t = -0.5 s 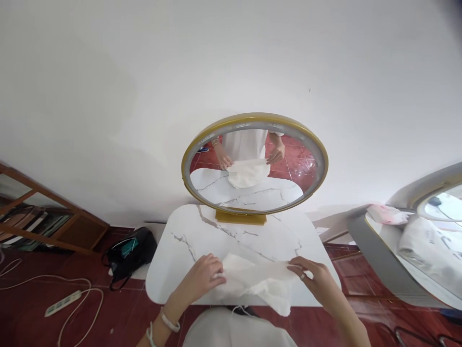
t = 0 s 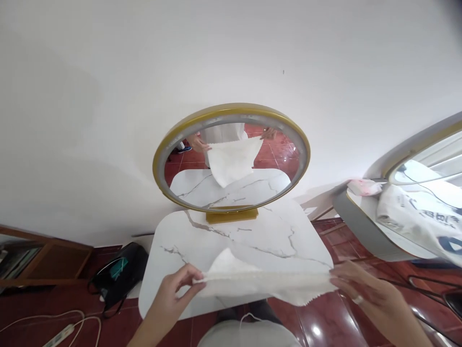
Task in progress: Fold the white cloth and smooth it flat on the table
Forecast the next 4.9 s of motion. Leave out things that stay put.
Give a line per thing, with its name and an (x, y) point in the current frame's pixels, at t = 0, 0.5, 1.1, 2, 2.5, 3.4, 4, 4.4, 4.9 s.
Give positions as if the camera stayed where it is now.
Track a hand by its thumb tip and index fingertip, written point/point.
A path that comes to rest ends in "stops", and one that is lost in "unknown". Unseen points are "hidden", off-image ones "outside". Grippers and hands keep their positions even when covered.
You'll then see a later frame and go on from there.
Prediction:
white cloth: (263, 281) (295, 255) (285, 248) (286, 229) (297, 248) (293, 239) (297, 256) (273, 247) (237, 256)
left hand: (204, 284)/(200, 287) (252, 224)/(252, 216) (265, 222)/(257, 210) (277, 203)/(275, 198) (286, 240)/(282, 225) (284, 229)/(280, 216) (265, 225)/(266, 220) (251, 221)/(248, 214) (224, 232)/(216, 222)
right hand: (337, 287)/(330, 278) (315, 219)/(313, 212) (284, 223)/(281, 213) (277, 202)/(274, 196) (301, 241)/(300, 226) (300, 230)/(299, 218) (303, 234)/(303, 227) (276, 222)/(274, 214) (235, 234)/(236, 219)

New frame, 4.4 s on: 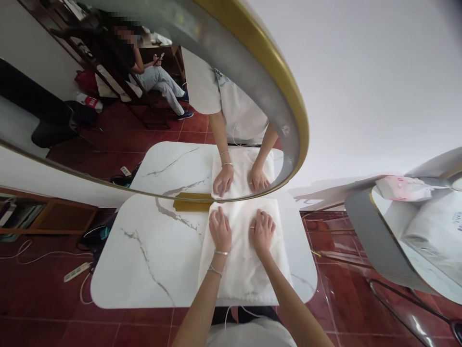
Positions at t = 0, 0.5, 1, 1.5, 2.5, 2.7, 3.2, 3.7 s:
white cloth: (243, 251) (199, 254) (161, 247) (147, 236) (193, 268) (234, 270) (178, 273) (256, 270)
left hand: (224, 216)/(223, 207) (191, 222)/(184, 210) (158, 215)/(158, 203) (134, 213)/(132, 204) (192, 247)/(188, 230) (233, 260)/(231, 239) (162, 276)/(159, 259) (240, 271)/(240, 253)
right hand: (255, 220)/(257, 209) (203, 227)/(205, 211) (164, 220)/(168, 204) (142, 217)/(146, 202) (195, 252)/(196, 233) (237, 259)/(237, 241) (171, 281)/(170, 261) (253, 275)/(255, 257)

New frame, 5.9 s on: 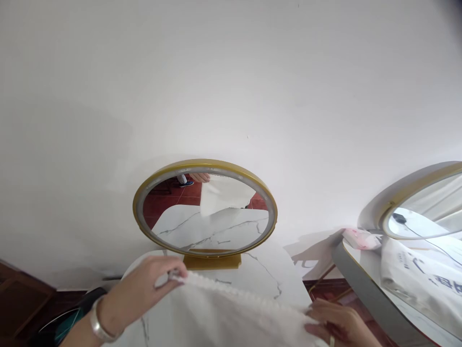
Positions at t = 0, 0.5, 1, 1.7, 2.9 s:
white cloth: (238, 316) (236, 203) (245, 231) (240, 204) (255, 222)
left hand: (184, 276)/(182, 282) (227, 155)/(228, 157) (277, 214)/(273, 208) (250, 177)/(249, 175) (248, 216)/(253, 220)
right hand: (304, 315)/(305, 321) (266, 194)/(277, 184) (263, 237)/(272, 232) (261, 195)/(263, 189) (258, 232)/(264, 229)

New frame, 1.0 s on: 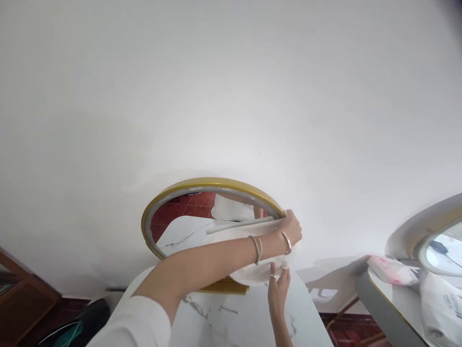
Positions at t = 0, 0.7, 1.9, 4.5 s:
white cloth: (256, 253) (253, 224) (268, 244) (227, 223)
left hand: (293, 237)/(288, 230) (265, 197)/(263, 193) (261, 238)/(266, 242) (196, 222)/(202, 213)
right hand: (276, 262)/(286, 256) (276, 216)/(278, 209) (271, 255)/(277, 252) unknown

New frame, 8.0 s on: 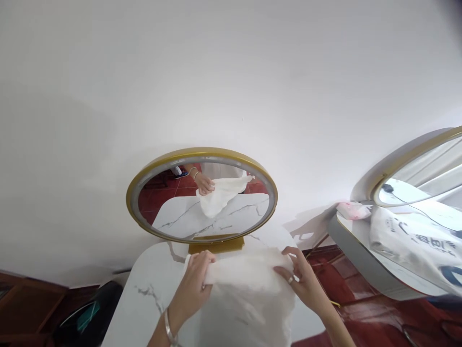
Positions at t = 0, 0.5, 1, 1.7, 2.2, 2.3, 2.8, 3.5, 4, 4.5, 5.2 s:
white cloth: (247, 297) (251, 299) (254, 301) (273, 310) (273, 296) (269, 298) (266, 293) (267, 270) (279, 273) (276, 279) (285, 284)
left hand: (205, 280)/(215, 271) (207, 291)/(223, 288) (213, 288)/(218, 289) (193, 310)/(192, 299) (226, 250)/(225, 239) (230, 265)/(229, 249) (247, 256)/(243, 242) (256, 236)/(255, 231) (276, 245)/(274, 233) (269, 255)/(269, 241) (295, 308)/(292, 281)
right hand: (277, 265)/(280, 257) (290, 308)/(284, 295) (297, 301)/(305, 309) (370, 324)/(357, 293) (300, 248)/(302, 238) (291, 261)/(293, 248) (262, 260)/(261, 247) (259, 234)/(259, 227) (275, 239)/(274, 228) (279, 258)/(276, 243) (296, 272)/(296, 256)

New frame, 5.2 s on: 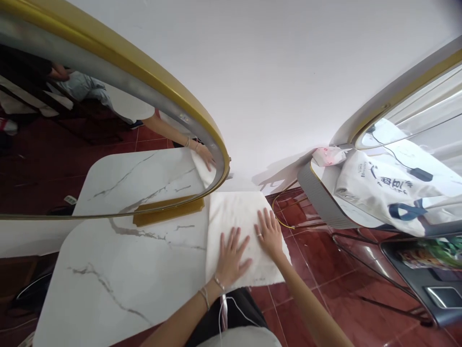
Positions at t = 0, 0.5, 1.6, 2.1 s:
white cloth: (244, 239) (242, 255) (149, 265) (115, 257)
left hand: (251, 258)/(251, 237) (223, 230)/(226, 229) (135, 238)/(117, 231) (105, 230)/(97, 220)
right hand: (257, 226)/(259, 211) (258, 249)/(262, 234) (154, 243)/(153, 224) (115, 236)/(126, 216)

